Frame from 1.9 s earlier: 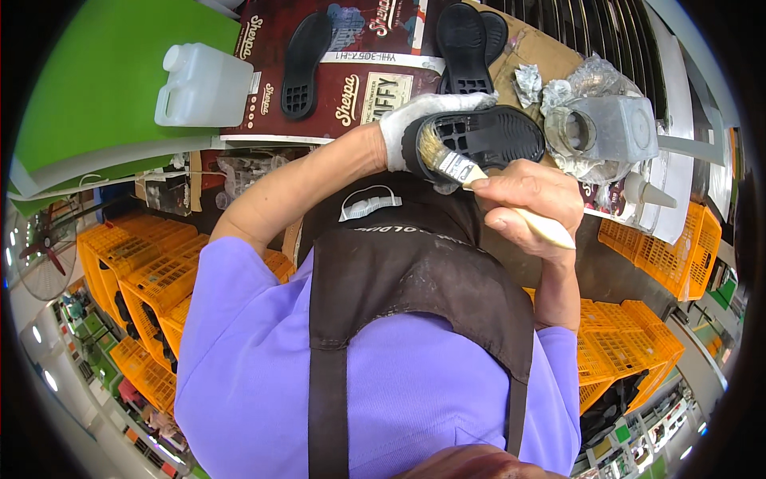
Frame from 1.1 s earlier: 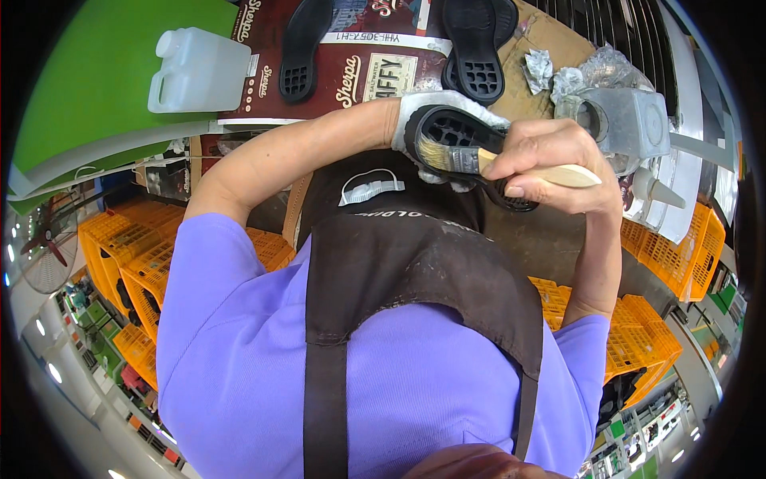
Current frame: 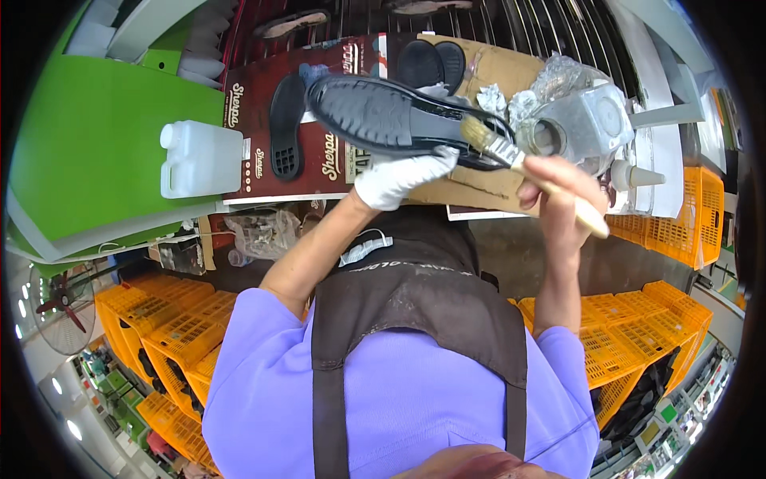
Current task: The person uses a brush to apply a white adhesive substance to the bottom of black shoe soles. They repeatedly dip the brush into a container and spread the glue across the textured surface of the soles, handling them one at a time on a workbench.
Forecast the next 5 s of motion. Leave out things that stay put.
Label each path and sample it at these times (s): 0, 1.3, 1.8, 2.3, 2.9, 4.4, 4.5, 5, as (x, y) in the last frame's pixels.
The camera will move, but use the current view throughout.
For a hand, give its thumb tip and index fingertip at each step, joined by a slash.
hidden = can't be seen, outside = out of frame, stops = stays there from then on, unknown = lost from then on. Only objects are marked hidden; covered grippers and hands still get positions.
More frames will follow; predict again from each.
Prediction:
wooden-handled glue brush: (530, 171) (446, 176) (472, 144) (466, 161) (445, 208) (465, 177) (496, 147) (460, 183)
black shoe sole: (409, 122) (436, 177) (447, 184) (429, 160) (422, 150) (424, 168) (422, 167) (416, 165)
left hand: (454, 152)/(446, 101) (471, 226)/(478, 206) (440, 227)/(455, 214) (398, 149)/(437, 159) (387, 130)/(427, 136) (401, 134)/(438, 160) (398, 134)/(435, 159) (392, 143)/(424, 166)
right hand: (547, 189)/(528, 159) (440, 201)/(432, 167) (469, 151)/(459, 144) (467, 171)/(456, 160) (449, 227)/(439, 209) (475, 176)/(466, 169) (499, 149)/(493, 143) (467, 200)/(452, 187)

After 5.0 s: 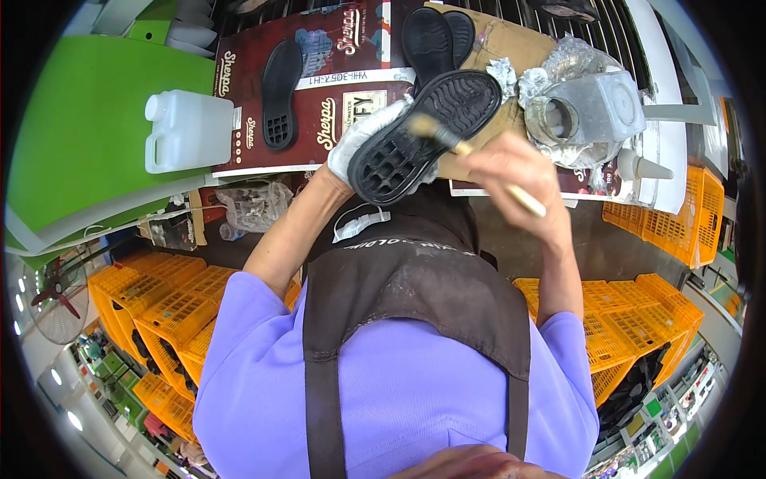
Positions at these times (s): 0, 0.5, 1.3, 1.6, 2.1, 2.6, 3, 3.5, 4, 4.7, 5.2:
wooden-handled glue brush: (473, 157) (474, 155) (441, 163) (476, 123) (448, 151) (445, 130) (472, 109) (448, 177) (448, 157) (464, 115) (514, 125)
black shoe sole: (425, 134) (417, 128) (404, 129) (412, 133) (417, 127) (407, 123) (410, 121) (397, 105) (400, 103) (405, 113) (391, 111)
left hand: (400, 109)/(434, 136) (399, 117)/(427, 115) (372, 113)/(412, 128) (381, 109)/(423, 120) (388, 112)/(421, 116) (376, 111)/(411, 113) (377, 104)/(415, 111) (372, 98)/(401, 99) (394, 118)/(402, 77) (397, 135)/(410, 107) (357, 107)/(406, 114)
right hand: (478, 175)/(465, 160) (474, 150)/(465, 147) (458, 189)/(438, 176) (472, 138)/(468, 122) (451, 140)/(441, 146) (455, 155)/(438, 137) (476, 120)/(465, 111) (447, 185)/(440, 175) (441, 159)/(440, 153) (454, 113)/(454, 110) (521, 119)/(507, 123)

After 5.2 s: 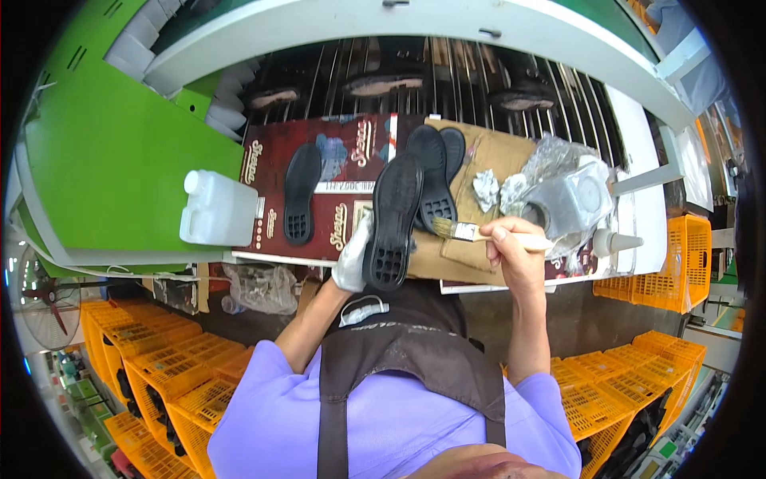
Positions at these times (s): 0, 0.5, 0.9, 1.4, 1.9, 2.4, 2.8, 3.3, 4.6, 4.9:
wooden-handled glue brush: (488, 235) (551, 250) (531, 268) (485, 250) (431, 243) (418, 253) (424, 266) (424, 267) (419, 261) (418, 261)
black shoe sole: (393, 222) (456, 151) outside stops
left hand: (366, 217)/(405, 224) (399, 139)/(473, 159) outside outside outside outside outside outside outside outside
right hand: (494, 230)/(484, 233) (562, 247)/(552, 245) (541, 263)/(531, 261) (487, 253)/(477, 244) (429, 250)/(421, 238) (415, 258)/(408, 245) (420, 271)/(415, 259) (422, 272)/(416, 262) (418, 264)/(411, 255) (416, 264)/(409, 255)

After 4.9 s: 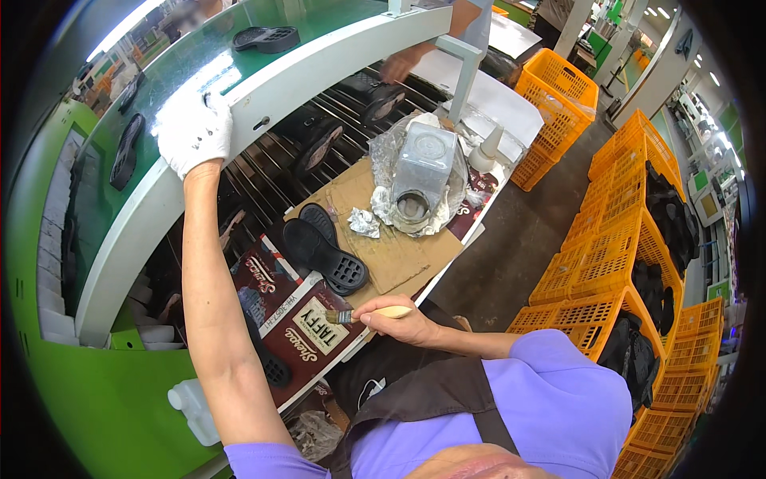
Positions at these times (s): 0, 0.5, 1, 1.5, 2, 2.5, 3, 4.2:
wooden-handled glue brush: (364, 315) (393, 258) (429, 319) (402, 324) (396, 317) stops
right hand: (364, 317)/(355, 317) (402, 264)/(383, 259) (528, 447)/(501, 400) (540, 421)/(501, 394) (533, 425)/(496, 391) (551, 432)/(476, 388) (532, 418)/(480, 386) (535, 411)/(477, 379)

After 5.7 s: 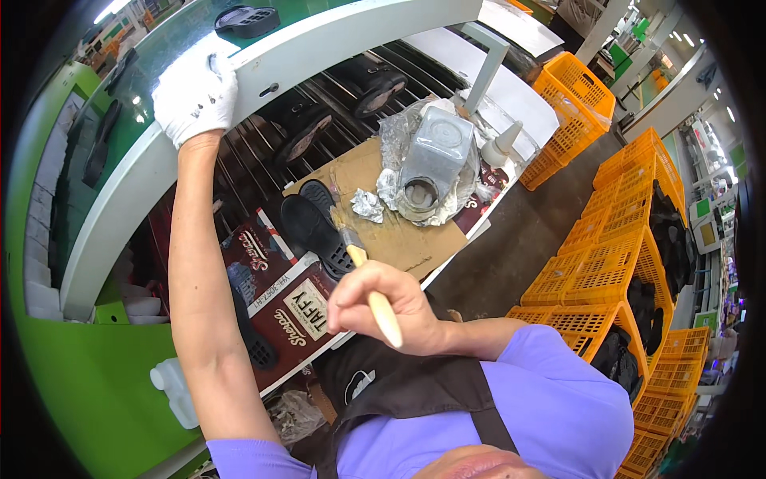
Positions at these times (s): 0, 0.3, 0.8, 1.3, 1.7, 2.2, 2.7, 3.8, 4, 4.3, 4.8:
wooden-handled glue brush: (363, 266) (381, 307) (369, 342) (376, 343) (401, 354) (410, 360) (413, 352) (422, 340) (405, 235) (400, 225) (396, 352)
right hand: (353, 324)/(346, 303) (508, 421)/(435, 388) (518, 418)/(423, 418) (519, 422)/(436, 416) (498, 419)/(438, 427) (462, 422)/(432, 421) (488, 416)/(447, 417) (437, 404)/(431, 402) (399, 268)/(400, 273) (402, 247)/(379, 237) (480, 424)/(426, 426)

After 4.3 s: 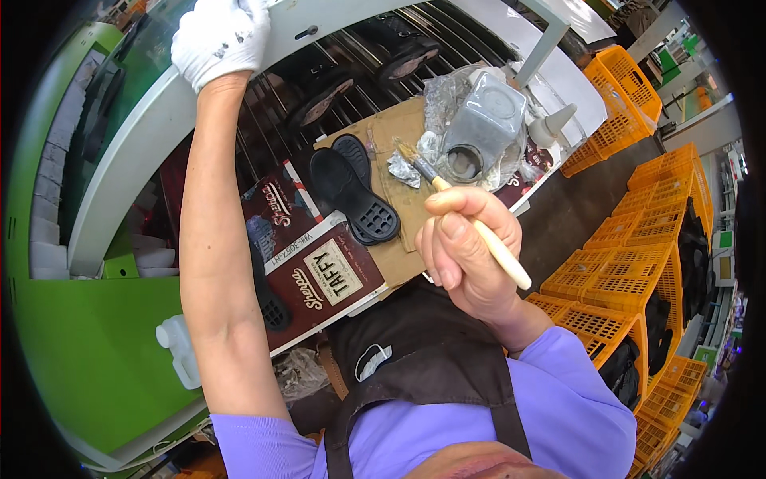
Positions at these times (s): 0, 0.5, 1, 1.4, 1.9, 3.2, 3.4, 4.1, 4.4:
wooden-handled glue brush: (452, 199) (430, 351) (436, 355) (440, 359) (456, 335) (515, 164) (501, 161) (494, 171) (493, 166)
black shoe sole: (266, 292) (266, 292) (266, 292) (266, 292) (266, 292) (251, 281) (256, 280) (340, 216) (380, 201)
right hand: (451, 225)/(426, 210) (508, 444)/(450, 439) (491, 454)/(456, 440) (480, 449)/(457, 440) (457, 422)/(453, 414) (514, 160)/(512, 158) (495, 160)/(497, 159) (481, 169)/(485, 172) (490, 172)/(488, 165)

